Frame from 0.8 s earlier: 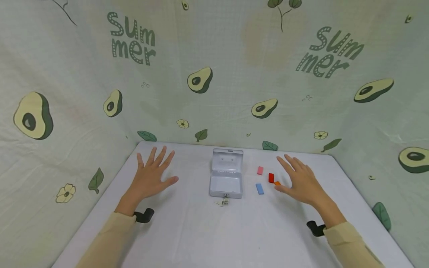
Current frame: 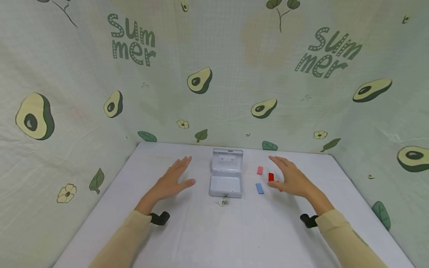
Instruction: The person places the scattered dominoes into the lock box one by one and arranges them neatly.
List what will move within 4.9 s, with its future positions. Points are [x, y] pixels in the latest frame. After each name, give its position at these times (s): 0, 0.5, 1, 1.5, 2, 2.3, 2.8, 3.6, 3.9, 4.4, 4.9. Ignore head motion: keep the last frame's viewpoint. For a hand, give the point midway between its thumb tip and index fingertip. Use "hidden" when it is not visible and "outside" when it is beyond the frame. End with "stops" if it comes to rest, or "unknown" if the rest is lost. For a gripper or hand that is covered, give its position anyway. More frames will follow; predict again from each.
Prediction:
left hand: [192, 170] [200, 173] [205, 176] [211, 179] [213, 180] stops
right hand: [272, 172] [267, 173] [262, 175] [259, 180] [257, 183] [258, 184] [258, 188] [261, 191] [261, 191] [260, 190] [260, 187]

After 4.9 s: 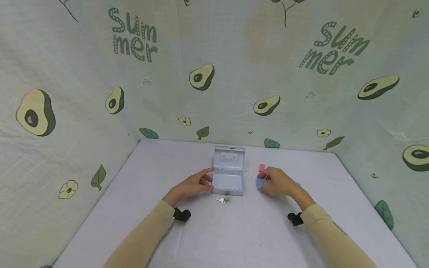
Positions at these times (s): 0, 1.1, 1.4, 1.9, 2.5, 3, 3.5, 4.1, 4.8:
light blue domino: [260, 184] [243, 174] [239, 175] [232, 176] [226, 178] [222, 179] [220, 179] [218, 180] [216, 180]
right hand: [262, 185] [244, 177] [239, 177] [232, 179] [226, 180] [223, 181] [220, 182] [218, 183] [216, 183]

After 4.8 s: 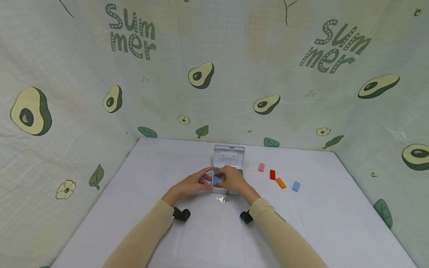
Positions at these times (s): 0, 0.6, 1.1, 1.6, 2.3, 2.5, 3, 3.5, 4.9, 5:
right hand: [216, 183] [215, 182] [215, 182] [215, 182] [225, 179] [228, 177] [249, 166] [258, 164] [263, 168] [263, 168]

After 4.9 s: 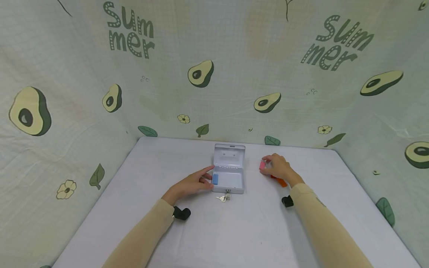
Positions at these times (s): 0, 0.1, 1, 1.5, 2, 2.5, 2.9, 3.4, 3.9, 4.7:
pink domino: [263, 165] [263, 165] [262, 166] [260, 165] [258, 163] [252, 163] [246, 163] [239, 167] [233, 170] [228, 173]
right hand: [264, 167] [264, 167] [264, 167] [262, 166] [259, 165] [252, 165] [246, 166] [240, 169] [234, 172] [227, 175]

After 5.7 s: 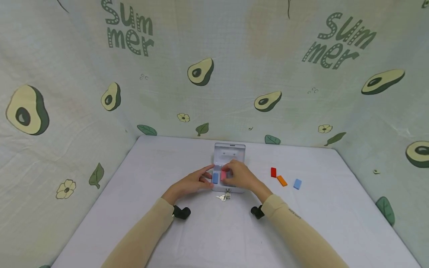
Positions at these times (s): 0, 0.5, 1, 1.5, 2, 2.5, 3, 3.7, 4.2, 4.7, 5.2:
right hand: [223, 178] [223, 179] [222, 180] [221, 181] [221, 181] [220, 182] [220, 182] [220, 182] [222, 180] [228, 177] [244, 175]

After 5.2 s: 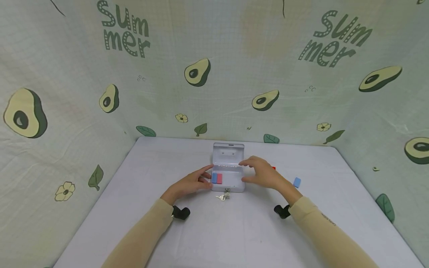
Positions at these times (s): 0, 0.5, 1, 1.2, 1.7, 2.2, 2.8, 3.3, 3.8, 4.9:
red domino: [273, 169] [273, 169] [273, 169] [273, 169] [273, 169] [272, 171] [273, 171] [273, 171] [271, 170] [262, 167]
right hand: [243, 174] [256, 173] [267, 171] [270, 171] [273, 172] [274, 173] [274, 173] [274, 174] [273, 172] [263, 169]

